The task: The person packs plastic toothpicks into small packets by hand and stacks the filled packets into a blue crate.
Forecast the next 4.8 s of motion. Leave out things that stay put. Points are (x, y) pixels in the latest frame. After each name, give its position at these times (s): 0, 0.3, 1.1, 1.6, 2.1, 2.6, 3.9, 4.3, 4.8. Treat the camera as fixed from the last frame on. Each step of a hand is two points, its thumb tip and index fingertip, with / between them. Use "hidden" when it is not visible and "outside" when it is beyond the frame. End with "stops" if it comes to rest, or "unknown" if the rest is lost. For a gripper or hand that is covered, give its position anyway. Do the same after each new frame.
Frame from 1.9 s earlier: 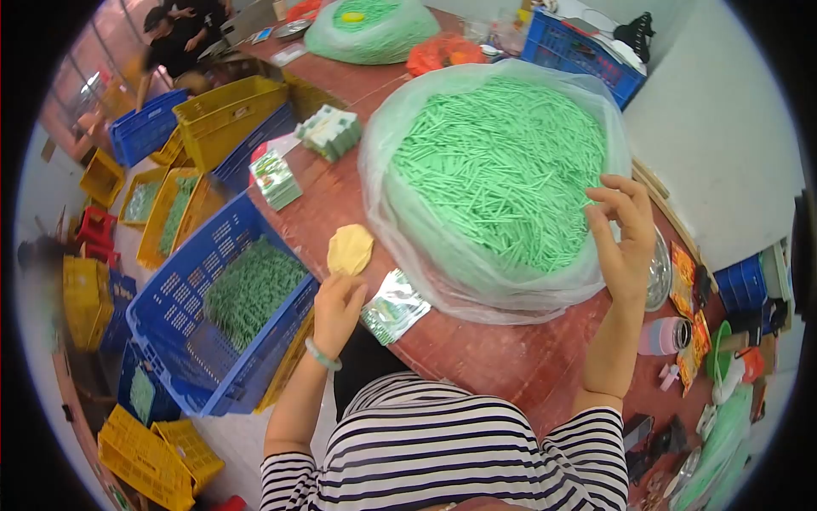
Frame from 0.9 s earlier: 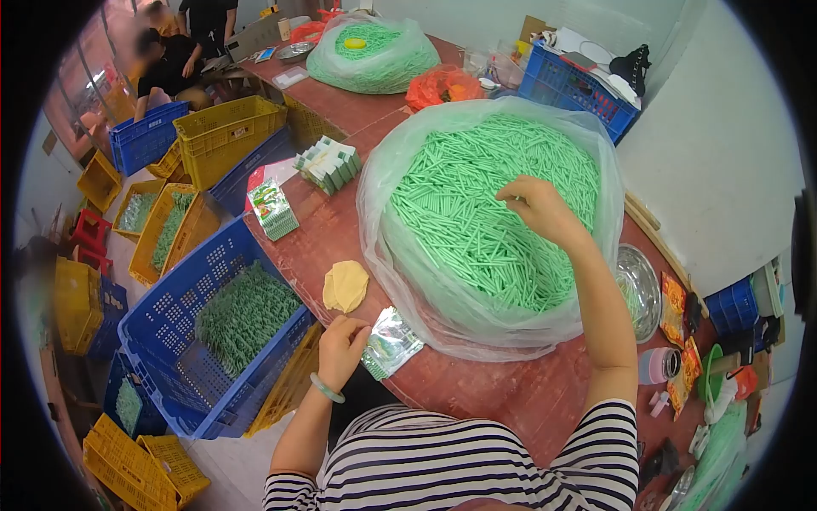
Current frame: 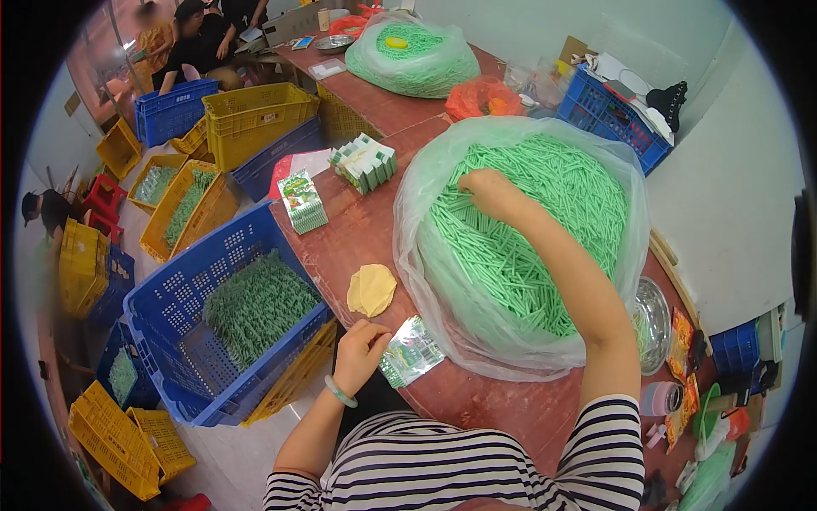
small printed toothpick packet: (408, 353) (408, 353) (408, 353) (413, 349) (408, 350) (404, 329) (448, 331) (469, 325) (489, 325)
bunch of green plastic toothpicks: hidden hidden hidden hidden hidden (480, 190) (482, 195) (542, 218) (557, 280)
left hand: (389, 338)/(387, 334) (388, 338)/(387, 334) (397, 345)/(392, 337) (404, 349)/(392, 339) (388, 345)/(378, 343) (399, 325)/(409, 314) (448, 329)/(455, 321) (472, 316)/(473, 313) (492, 320)/(494, 317)
right hand: (476, 194)/(465, 191) (464, 194)/(475, 188) (466, 205)/(445, 196) (467, 205)/(456, 191) (470, 203)/(456, 186) (477, 207)/(470, 192) (479, 210)/(476, 195) (527, 223)/(526, 217) (550, 286)/(550, 276)

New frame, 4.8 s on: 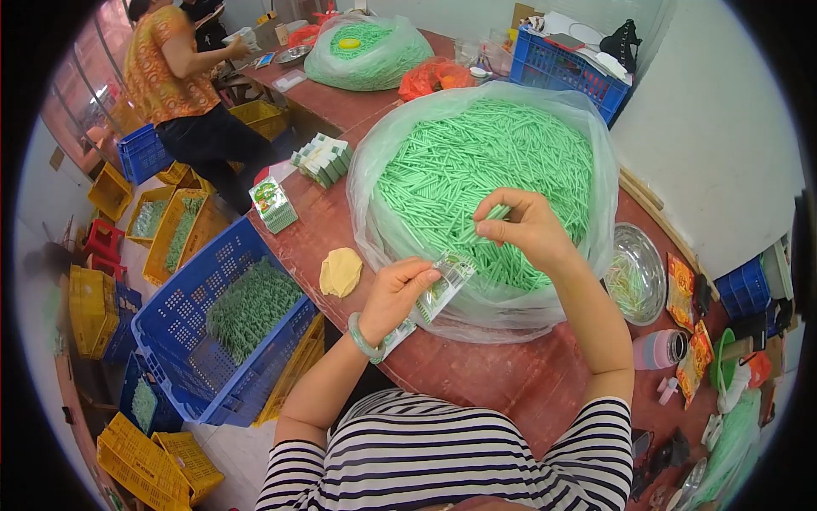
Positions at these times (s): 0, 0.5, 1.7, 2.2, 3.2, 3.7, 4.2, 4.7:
small printed toothpick packet: (443, 285) (454, 284) (396, 269) (402, 279) (406, 279) (409, 290) (395, 291) (310, 313)
bunch of green plastic toothpicks: (485, 224) (467, 242) (399, 277) (403, 285) (404, 286) (407, 297) (400, 298) hidden
left hand: (435, 276)/(440, 275) (445, 263)/(459, 259) (391, 279)/(404, 267) (384, 277)/(404, 271) (390, 281)/(404, 273) (392, 287)/(407, 283) (394, 298)/(403, 285) (325, 316)/(325, 304)
right hand: (477, 230)/(478, 221) (464, 251)/(462, 242) (390, 255)/(384, 232) (459, 224)/(454, 206) (479, 198)/(470, 181) (431, 244)/(429, 228) (410, 264)/(398, 250) (315, 311)/(294, 306)

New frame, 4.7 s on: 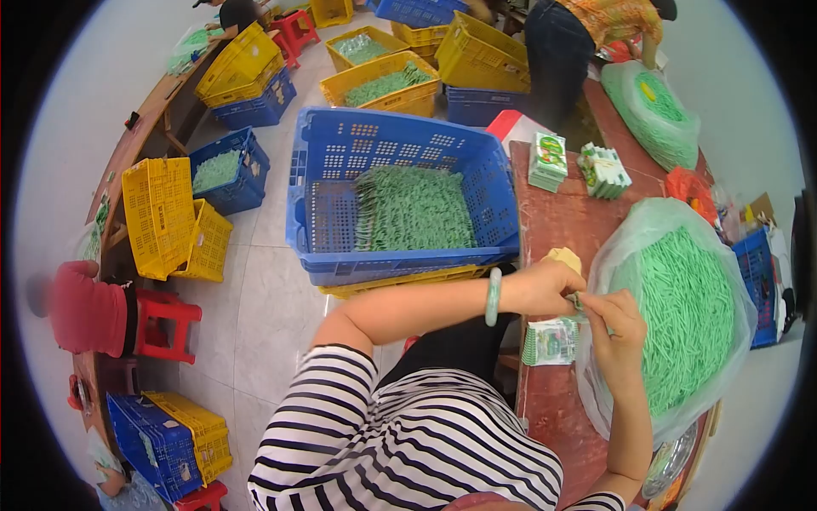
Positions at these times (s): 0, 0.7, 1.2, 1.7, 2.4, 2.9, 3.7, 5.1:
small printed toothpick packet: (550, 342) (550, 342) (550, 342) (550, 342) (550, 342) (550, 342) (552, 343) (630, 342)
left hand: (572, 312)/(578, 303) (351, 239)/(354, 239) (358, 281)/(355, 281) (362, 270)/(354, 270) (549, 267)/(552, 259) (559, 330)/(555, 318) (559, 334)/(558, 326) (642, 335)/(642, 339)
right hand: (592, 311)/(589, 294) (659, 264)/(658, 243) (667, 270)/(666, 250) (661, 278)/(659, 257) (674, 275)/(671, 262) (663, 276)/(655, 250) (665, 275)/(664, 259) (698, 338)/(702, 331)

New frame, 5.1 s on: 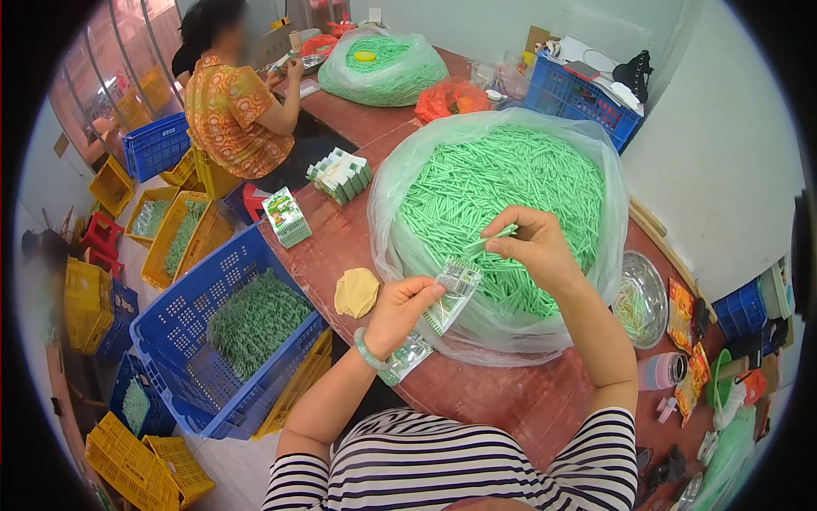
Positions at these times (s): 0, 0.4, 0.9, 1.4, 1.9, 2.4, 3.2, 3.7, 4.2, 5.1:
small printed toothpick packet: (451, 296) (463, 298) (480, 298) (488, 291) (406, 311) hidden hidden hidden hidden hidden
bunch of green plastic toothpicks: (488, 241) (489, 266) (496, 278) (488, 298) (400, 319) hidden hidden hidden hidden hidden
left hand: (439, 292)/(447, 291) (452, 291)/(461, 287) (480, 288)/(487, 282) (479, 267)/(496, 269) (408, 310)/(418, 286) (216, 370)/(217, 367) (247, 352)/(244, 342) (394, 346)/(382, 335) stops
right hand: (488, 246)/(487, 235) (486, 272)/(485, 262) (500, 273)/(496, 263) (509, 290)/(494, 252) (411, 302)/(390, 277) (403, 231)/(385, 208) (458, 190)/(447, 173) (462, 190)/(452, 184) (468, 186)/(456, 179) (453, 172)/(452, 163)

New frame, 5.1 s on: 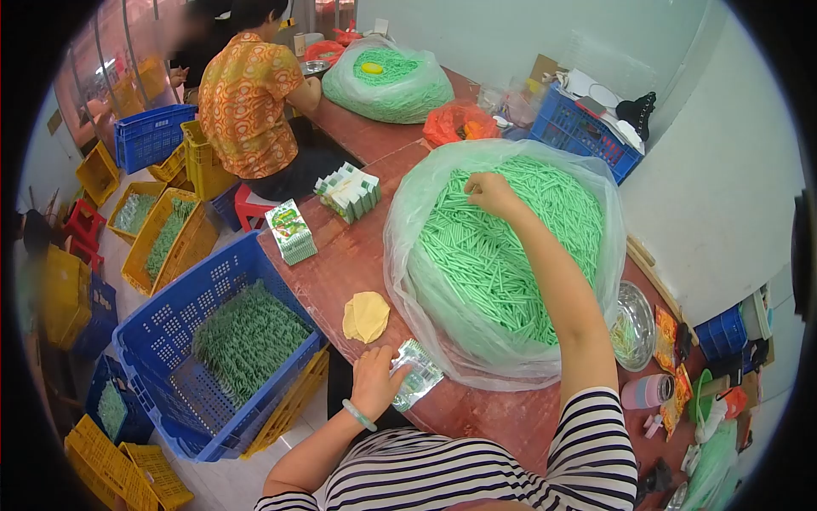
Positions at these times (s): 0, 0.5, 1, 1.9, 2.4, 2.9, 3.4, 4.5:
small printed toothpick packet: (415, 374) (415, 374) (415, 374) (415, 374) (411, 374) (392, 362) (387, 369) (489, 334)
left hand: (408, 371)/(395, 360) (408, 373)/(395, 364) (405, 369)/(399, 366) (403, 371)/(398, 367) (399, 373)/(395, 366) (377, 355)/(384, 354) (373, 359)/(385, 350) (503, 327)/(507, 319)
right hand: (469, 201)/(468, 191) (464, 217)/(461, 197) (469, 209)/(462, 202) (466, 226)/(479, 208) (482, 220)/(483, 210) (484, 222)/(482, 211) (485, 217)/(485, 208) (550, 233)/(550, 228)

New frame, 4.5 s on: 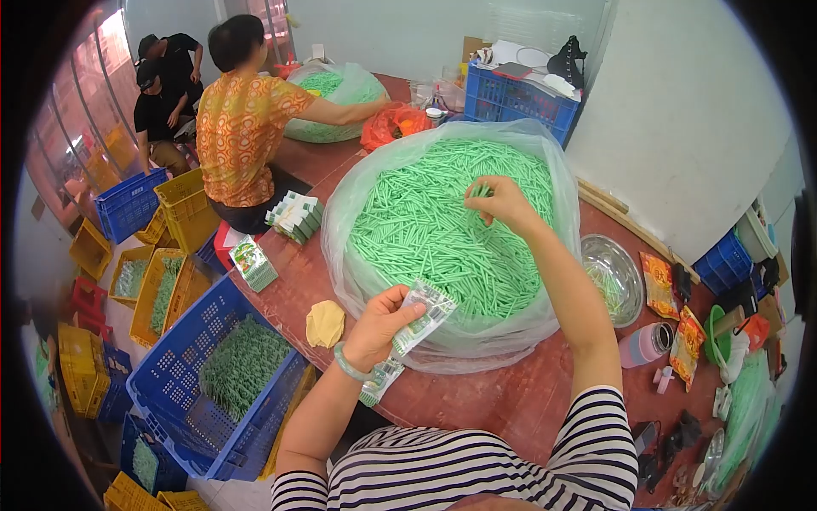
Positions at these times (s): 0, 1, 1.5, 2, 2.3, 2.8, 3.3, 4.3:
small printed toothpick packet: (423, 317) (443, 279) (450, 274) (451, 271) (455, 270) (469, 261) (483, 230) (443, 216)
bunch of green plastic toothpicks: (480, 194) (502, 206) (483, 212) (482, 218) (485, 216) (487, 224) (494, 196) (443, 222)
left hand: (421, 307)/(426, 298) (440, 268)/(444, 270) (442, 266)/(447, 269) (445, 261)/(452, 263) (450, 261)/(456, 263) (468, 255)/(475, 250) (482, 218)/(486, 213) (441, 219)/(447, 206)
right hand: (467, 204)/(468, 200) (493, 201)/(491, 199) (481, 207)/(478, 203) (475, 221)/(474, 216) (481, 211)/(481, 207) (474, 232)/(475, 230) (492, 210)/(480, 186) (468, 200)/(458, 180)

